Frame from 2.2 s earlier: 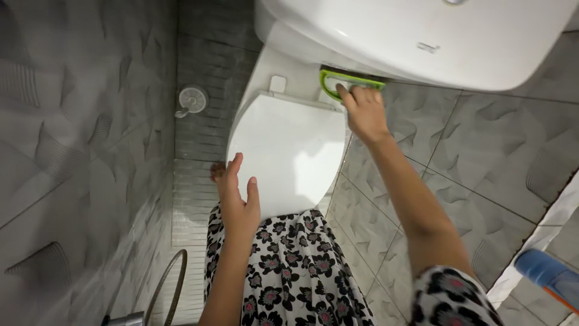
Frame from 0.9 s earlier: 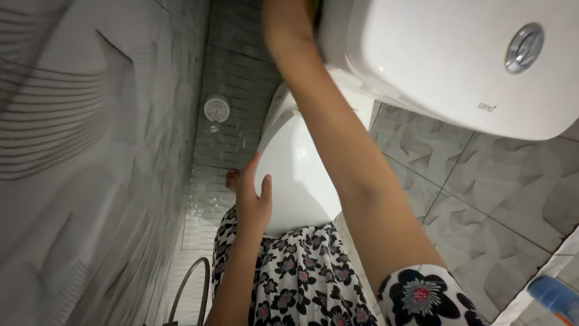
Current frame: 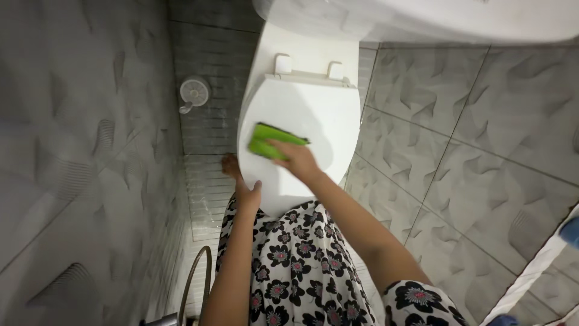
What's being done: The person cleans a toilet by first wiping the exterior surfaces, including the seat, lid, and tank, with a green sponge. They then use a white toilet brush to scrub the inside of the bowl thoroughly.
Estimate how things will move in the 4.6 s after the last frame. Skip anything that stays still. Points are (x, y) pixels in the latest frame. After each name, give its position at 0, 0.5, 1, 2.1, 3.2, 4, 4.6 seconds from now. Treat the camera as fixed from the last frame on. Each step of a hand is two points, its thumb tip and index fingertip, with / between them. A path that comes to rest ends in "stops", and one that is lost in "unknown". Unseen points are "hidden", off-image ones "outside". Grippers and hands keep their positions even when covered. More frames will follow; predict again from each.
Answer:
green scrub sponge with handle: (273, 142) (280, 200) (293, 233) (472, 182) (494, 124) (422, 189) (434, 176)
white toilet lid: (299, 136) (299, 136) (285, 152) (379, 133) (399, 35) stops
white toilet seat ring: hidden hidden hidden (380, 168) (395, 97) (384, 139) (363, 152)
left hand: (259, 182)/(245, 171) (254, 202)/(252, 195) (261, 220)/(248, 218) (409, 202)/(384, 180) (435, 117)/(396, 95) (386, 205)/(353, 183) (373, 215)/(288, 182)
right hand: (273, 153)/(271, 132) (278, 213)/(273, 199) (298, 243)/(295, 229) (490, 183)/(467, 184) (532, 111)/(520, 112) (457, 177)/(449, 162) (448, 172)/(436, 165)

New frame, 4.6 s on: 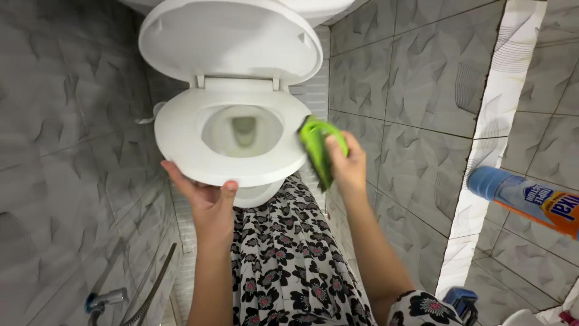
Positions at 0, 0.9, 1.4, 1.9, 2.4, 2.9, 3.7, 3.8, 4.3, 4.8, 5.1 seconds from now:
green scrub sponge with handle: (319, 149) (213, 178) (139, 148) (146, 144) (320, 155) (296, 150) (282, 118) (274, 159) (277, 169) (251, 200) (195, 139)
white toilet seat ring: (235, 134) (233, 134) (230, 138) (236, 142) (229, 139) (226, 61) (231, 59) stops
left hand: (235, 179)/(163, 161) (195, 180)/(173, 159) (153, 199)/(193, 163) (164, 199)/(200, 168) (202, 173)/(175, 152) (196, 87)/(130, 73) (208, 96)/(173, 79) (208, 114)/(181, 99) (205, 191)/(194, 179) (210, 211)/(203, 201) (205, 212)/(199, 202)
right hand: (325, 143)/(323, 140) (218, 205)/(197, 169) (134, 156)/(133, 143) (144, 152)/(145, 140) (323, 138)/(329, 125) (300, 146)/(306, 140) (281, 133)/(287, 126) (276, 163)/(277, 156) (278, 173)/(285, 170) (248, 209)/(253, 202) (194, 146)/(201, 135)

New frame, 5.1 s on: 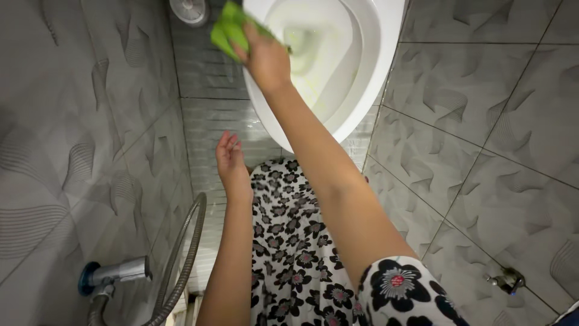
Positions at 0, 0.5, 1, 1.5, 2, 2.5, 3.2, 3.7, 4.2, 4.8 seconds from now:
green scrub sponge with handle: (237, 33) (226, 4) outside (251, 107) hidden hidden hidden hidden hidden hidden
white toilet brush: (186, 7) (186, 7) (186, 7) (186, 7) (186, 7) (186, 7) outside (178, 6) (316, 104) (280, 106)
left hand: (237, 149)/(229, 134) (251, 132)/(241, 119) (259, 114)/(246, 111) (227, 130)/(229, 121) (268, 10)/outside outside (137, 43)/(141, 30) (175, 57)/(191, 57) (329, 108)/(321, 108) (249, 142)/(243, 136)
right hand: (234, 45)/(247, 29) (227, 16)/outside outside (254, 110)/(261, 90) unknown

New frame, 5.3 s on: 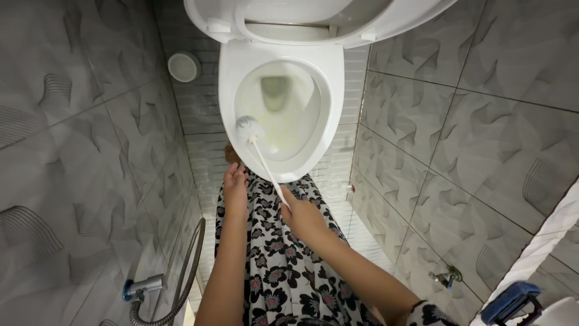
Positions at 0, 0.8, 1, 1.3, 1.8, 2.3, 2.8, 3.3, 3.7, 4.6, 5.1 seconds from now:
white toilet brush: (263, 161) (256, 140) (268, 104) (288, 102) (260, 119) (258, 151) (284, 188) (321, 177) (316, 177) (330, 156) (309, 100)
left hand: (239, 171)/(236, 164) (240, 168)/(239, 159) (237, 169)/(236, 160) (234, 169)/(233, 159) (238, 170)/(238, 161) (245, 172)/(244, 163) (248, 174)/(247, 165) (250, 174)/(249, 165) (253, 172)/(251, 163) (242, 161)/(241, 152) (248, 163)/(246, 155)
right hand: (278, 194)/(277, 174) (264, 165)/(266, 149) (272, 143)/(273, 134) (289, 131)/(285, 131) (271, 154)/(275, 145) (277, 199)/(278, 185) (299, 218)/(300, 198) (329, 207)/(333, 197) (319, 195)/(314, 202) (337, 169)/(326, 169) (313, 129)/(309, 128)

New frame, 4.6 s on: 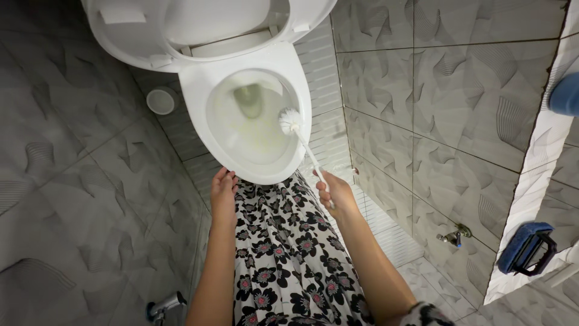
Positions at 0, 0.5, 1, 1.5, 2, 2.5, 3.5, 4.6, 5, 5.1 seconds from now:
white toilet brush: (307, 151) (270, 105) (233, 116) (233, 117) (232, 138) (252, 153) (247, 105) (252, 155) (253, 151) (261, 167)
left hand: (228, 176)/(227, 168) (234, 176)/(233, 169) (241, 169)/(239, 163) (241, 178)/(238, 172) (243, 179)/(241, 173) (239, 179)/(237, 172) (231, 183)/(230, 177) (237, 185)/(237, 177) stops
right hand: (316, 161)/(308, 164) (280, 131)/(279, 130) (255, 139)/(258, 132) (255, 149)/(257, 140) (259, 154)/(256, 142) (273, 164)/(268, 154) (256, 119)/(254, 122) (272, 179)/(274, 170) (275, 175)/(276, 168) (279, 181)/(277, 173)

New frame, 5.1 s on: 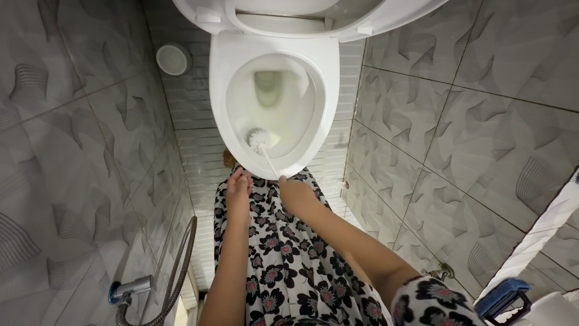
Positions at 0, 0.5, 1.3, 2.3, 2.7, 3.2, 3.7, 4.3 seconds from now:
white toilet brush: (268, 159) (275, 158) (291, 164) (315, 129) (318, 129) (297, 152) (275, 164) (289, 157)
left hand: (243, 176)/(242, 168) (242, 180)/(241, 173) (243, 182)/(242, 173) (241, 189)/(240, 180) (245, 188)/(243, 179) (247, 185)/(246, 176) stops
right hand: (284, 179)/(282, 170) (290, 186)/(290, 169) (307, 187)/(309, 167) (327, 177)/(326, 154) (328, 186)/(324, 160) (310, 181)/(310, 163) (306, 196)/(304, 181) (299, 186)/(300, 165)

